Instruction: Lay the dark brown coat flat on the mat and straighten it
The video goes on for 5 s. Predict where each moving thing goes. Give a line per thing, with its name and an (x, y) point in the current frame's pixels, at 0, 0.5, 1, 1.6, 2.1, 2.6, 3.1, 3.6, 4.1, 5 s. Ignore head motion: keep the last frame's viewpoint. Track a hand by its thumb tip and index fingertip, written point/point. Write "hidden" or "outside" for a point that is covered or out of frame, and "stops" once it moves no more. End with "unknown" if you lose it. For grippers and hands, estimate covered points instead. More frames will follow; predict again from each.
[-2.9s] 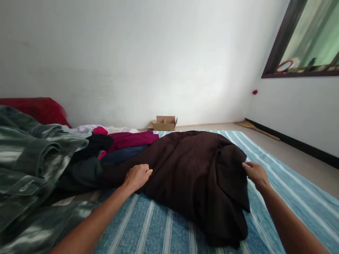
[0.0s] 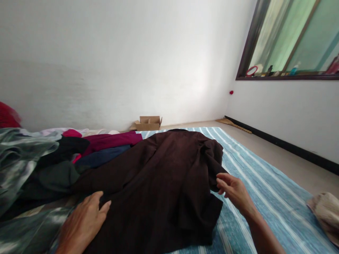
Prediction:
dark brown coat: (169, 180) (170, 174) (174, 171) (176, 174) (177, 174) (176, 176) (174, 168) (176, 165) (177, 166) (173, 174)
left hand: (110, 201)/(107, 198) (189, 198)/(183, 192) (226, 206)/(223, 205) (203, 221)/(206, 219) unknown
right hand: (217, 179)/(216, 178) (217, 159)/(219, 160) (235, 148)/(238, 148) (229, 181)/(224, 179) (232, 180)/(231, 175) (250, 230)/(220, 208) (233, 172)/(225, 172) (223, 204)/(204, 203) (221, 200)/(208, 196) (198, 252)/outside

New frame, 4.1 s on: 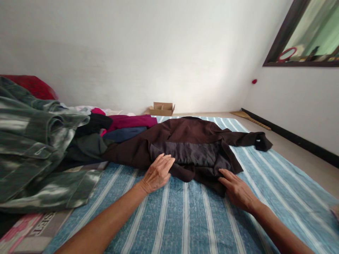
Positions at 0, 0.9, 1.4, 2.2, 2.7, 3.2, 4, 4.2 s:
dark brown coat: (190, 150) (186, 156) (185, 158) (183, 156) (183, 156) (188, 158) stops
left hand: (167, 170)/(176, 160) (148, 200)/(169, 187) (154, 198)/(167, 187) (154, 200)/(155, 190) (178, 178)/(180, 177) (174, 153)/(183, 144) (174, 145)/(183, 141) (173, 148)/(181, 144)
right hand: (231, 186)/(218, 181) (206, 223)/(202, 229) (190, 213)/(195, 216) (186, 157)/(190, 164) (187, 151)/(191, 157) (196, 141)/(198, 145) (186, 166)/(190, 171) (184, 174)/(186, 177)

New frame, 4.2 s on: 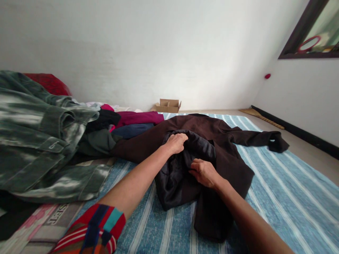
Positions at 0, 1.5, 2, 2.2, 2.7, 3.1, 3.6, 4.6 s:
right hand: (191, 172)/(194, 176) (207, 133)/(207, 137) (202, 133)/(198, 136) (199, 133)/(193, 135) (196, 146)/(192, 138) (199, 142)/(198, 133) (192, 143)/(189, 142) (200, 152)/(193, 147)

